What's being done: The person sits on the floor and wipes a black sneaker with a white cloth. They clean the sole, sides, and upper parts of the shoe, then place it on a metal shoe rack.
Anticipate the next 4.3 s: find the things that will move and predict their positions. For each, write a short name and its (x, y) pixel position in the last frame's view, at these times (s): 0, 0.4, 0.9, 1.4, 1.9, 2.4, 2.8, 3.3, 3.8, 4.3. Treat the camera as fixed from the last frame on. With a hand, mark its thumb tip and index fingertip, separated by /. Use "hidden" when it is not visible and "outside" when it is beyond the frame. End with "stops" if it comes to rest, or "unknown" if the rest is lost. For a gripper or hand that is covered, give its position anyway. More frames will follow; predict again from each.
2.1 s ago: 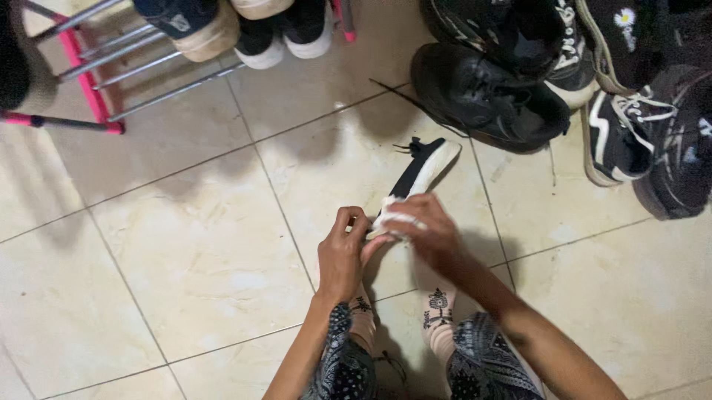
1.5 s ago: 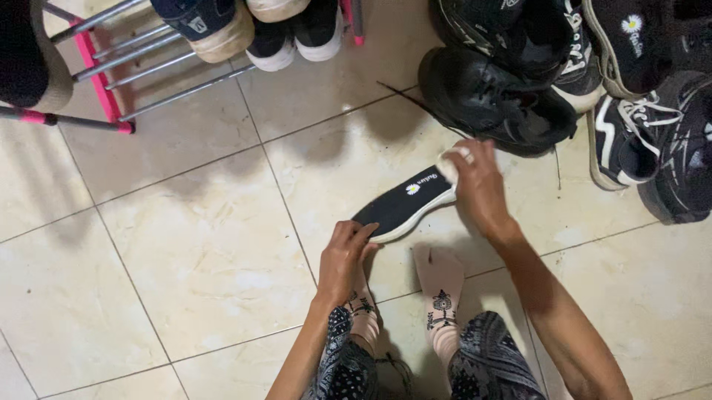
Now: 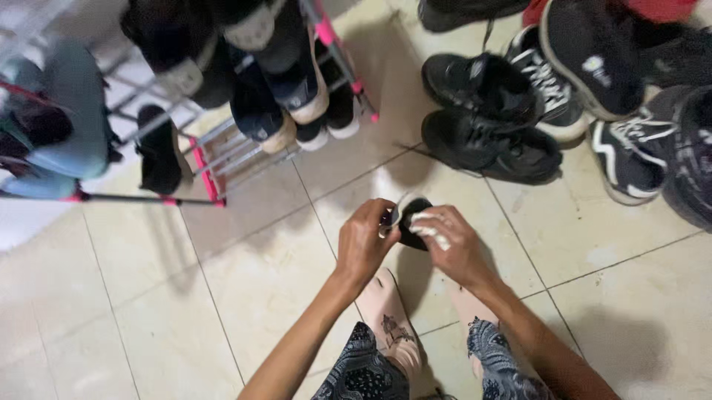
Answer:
black sneaker with white midsole: (407, 220) (402, 229) (416, 213) (391, 214) (413, 207) (400, 207) (386, 210) (392, 217) (398, 208) (402, 201)
white cloth: (428, 230) (427, 220) (475, 210) (420, 249) (417, 239) (407, 222) (400, 211) (409, 211) (440, 190) (424, 190)
left hand: (396, 228)/(391, 206) (398, 230)/(397, 222) (405, 230)/(407, 214) (397, 239)/(383, 218) (415, 249)/(404, 222) (392, 232)/(382, 218) (373, 237)/(357, 228) (372, 255)/(372, 237) (368, 248)/(361, 231) (367, 243)/(364, 225)
right hand: (426, 233)/(417, 221) (422, 232)/(417, 213) (458, 213)/(466, 195) (420, 251)/(421, 238) (413, 250)/(406, 241) (415, 222)/(401, 214) (406, 210)/(396, 206) (415, 207)/(408, 206) (431, 196)/(422, 190) (419, 201)/(412, 192)

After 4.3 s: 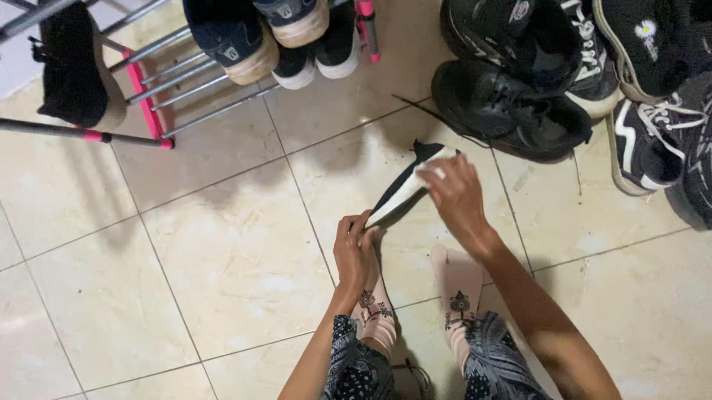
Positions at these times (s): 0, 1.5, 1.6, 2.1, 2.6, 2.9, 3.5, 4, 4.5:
black sneaker with white midsole: (407, 187) (432, 194) (429, 201) (420, 209) (396, 209) (388, 214) (398, 213) (405, 212) (413, 209)
white cloth: (431, 174) (473, 207) (477, 209) (454, 215) (413, 225) (441, 211) (429, 225) (431, 206) (446, 212)
left hand: (371, 232)/(368, 213) (434, 223)/(431, 170) (425, 227)/(420, 171) (417, 244)/(416, 207) (410, 247)/(367, 197) (407, 248)/(358, 203) (416, 252)/(378, 210) (414, 255)/(388, 204) (417, 244)/(400, 208)
right hand: (425, 186)/(417, 177) (442, 224)/(455, 189) (448, 226)/(466, 184) (442, 208)/(437, 193) (396, 230)/(397, 219) (424, 206)/(426, 199) (419, 226)/(419, 225) (442, 223)/(426, 213) (440, 210)/(431, 208)

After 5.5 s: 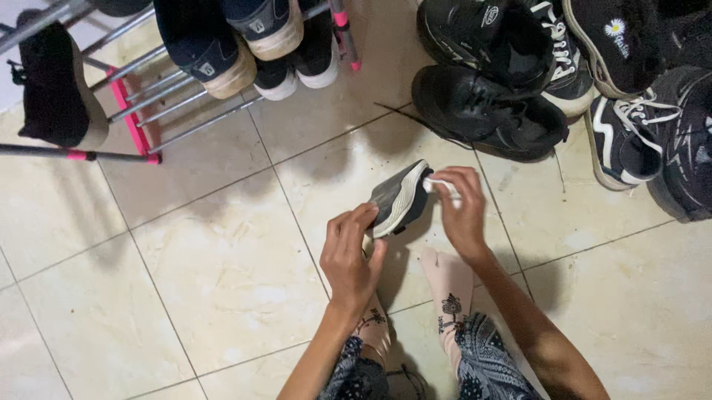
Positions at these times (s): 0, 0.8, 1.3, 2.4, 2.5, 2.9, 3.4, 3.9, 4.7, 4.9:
black sneaker with white midsole: (399, 199) (389, 203) (388, 203) (390, 219) (391, 219) (404, 210) (406, 206) (407, 203) (417, 199) (413, 172)
white cloth: (443, 189) (437, 193) (427, 208) (422, 221) (421, 217) (414, 235) (416, 222) (414, 222) (426, 209) (438, 179)
left hand: (377, 234)/(373, 208) (360, 242)/(380, 218) (373, 236)/(352, 198) (388, 244)/(366, 220) (381, 243)/(363, 223) (379, 235)/(372, 222) (376, 235)/(366, 219) (372, 231)/(365, 214) (369, 220)/(369, 207) (387, 199)/(375, 177)
right hand: (436, 185)/(431, 180) (431, 190)/(429, 184) (419, 215)/(415, 206) (416, 225)/(412, 220) (414, 217)/(411, 212) (406, 242)/(401, 223) (409, 231)/(404, 221) (407, 229)/(397, 217) (425, 218)/(414, 207) (432, 186)/(429, 173)

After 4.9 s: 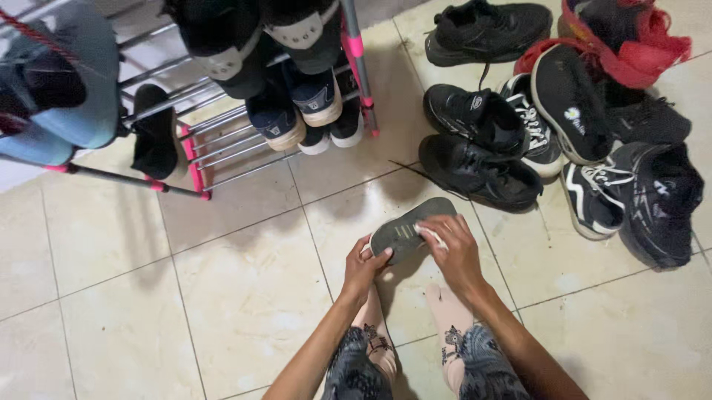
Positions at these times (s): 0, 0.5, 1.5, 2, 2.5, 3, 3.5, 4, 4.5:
black sneaker with white midsole: (411, 230) (431, 189) (458, 177) (465, 193) (453, 199) (446, 195) (452, 203) (457, 204) (446, 202)
white cloth: (429, 234) (478, 209) (516, 175) (481, 199) (478, 217) (511, 198) (522, 182) (460, 202) (486, 218)
left hand: (389, 250)/(380, 234) (392, 220)/(379, 191) (409, 212)/(397, 178) (415, 241)/(406, 217) (407, 248)/(399, 225) (403, 244)/(395, 222) (408, 251)/(398, 229) (413, 257)/(399, 228) (422, 260)/(409, 231)
right hand: (425, 240)/(422, 229) (463, 208)/(459, 196) (485, 174)/(492, 153) (475, 203)/(473, 190) (471, 218)/(468, 206) (495, 205)/(493, 198) (509, 193)/(507, 186) (484, 200)/(475, 197) (471, 206)/(451, 201)

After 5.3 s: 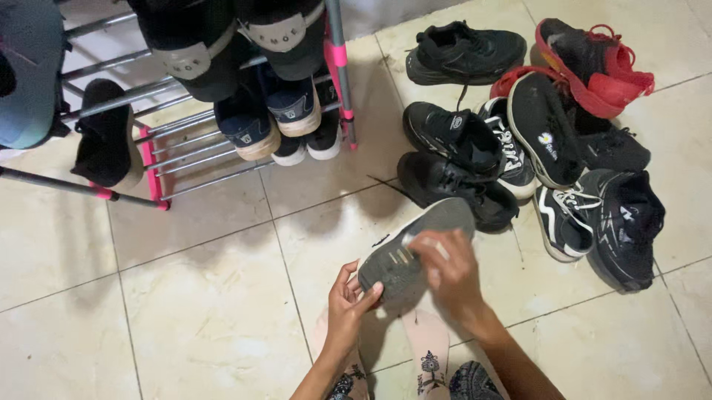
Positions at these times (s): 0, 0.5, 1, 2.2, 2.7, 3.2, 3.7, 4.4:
black sneaker with white midsole: (413, 251) (398, 260) (407, 266) (405, 257) (406, 257) (410, 256) (413, 258) (404, 260)
white cloth: (427, 244) (416, 260) (403, 272) (447, 270) (430, 264) (430, 273) (424, 278) (415, 261)
left hand: (381, 284)/(370, 261) (378, 283)/(370, 270) (375, 291)/(368, 283) (379, 287)/(369, 253) (383, 288)/(371, 254) (385, 288)/(373, 255) (389, 289)/(375, 255) (402, 281)/(407, 263)
right hand: (415, 256)/(408, 250) (404, 273)/(401, 265) (407, 269)/(399, 263) (443, 273)/(438, 265) (442, 268)/(432, 262) (436, 274)/(428, 266) (428, 278)/(420, 275) (421, 265)/(415, 256)

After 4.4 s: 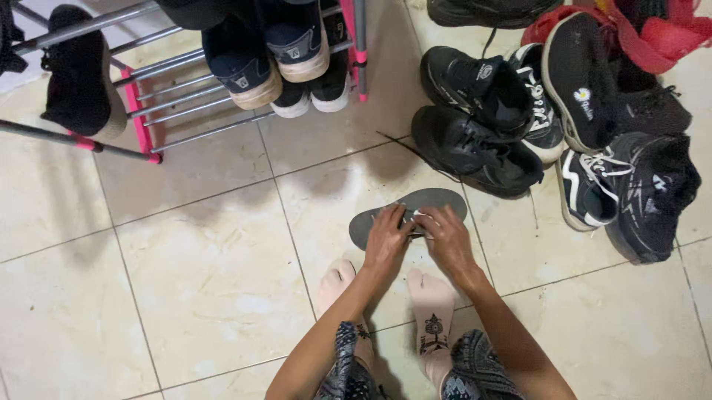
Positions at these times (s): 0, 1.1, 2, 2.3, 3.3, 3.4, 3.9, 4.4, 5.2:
black sneaker with white midsole: (408, 219) (425, 202) (425, 214) (436, 217) (416, 208) (418, 211) (414, 219) (411, 219) (406, 210)
white cloth: (422, 220) (453, 208) (457, 237) (461, 221) (459, 226) (461, 227) (445, 227) (433, 226) (444, 212)
left hand: (406, 240)/(411, 222) (425, 219)/(415, 197) (428, 219)/(430, 197) (425, 223)/(429, 203) (414, 232)/(407, 205) (424, 225)/(411, 206) (420, 243)/(422, 223) (408, 240)/(400, 221) (383, 230)/(402, 208)
right hand: (428, 225)/(421, 215) (450, 199)/(447, 189) (448, 232)/(443, 225) (455, 214)/(454, 204) (448, 219)/(445, 211) (452, 219)/(450, 211) (446, 232)/(432, 226) (430, 229)/(423, 224) (441, 213)/(435, 205)

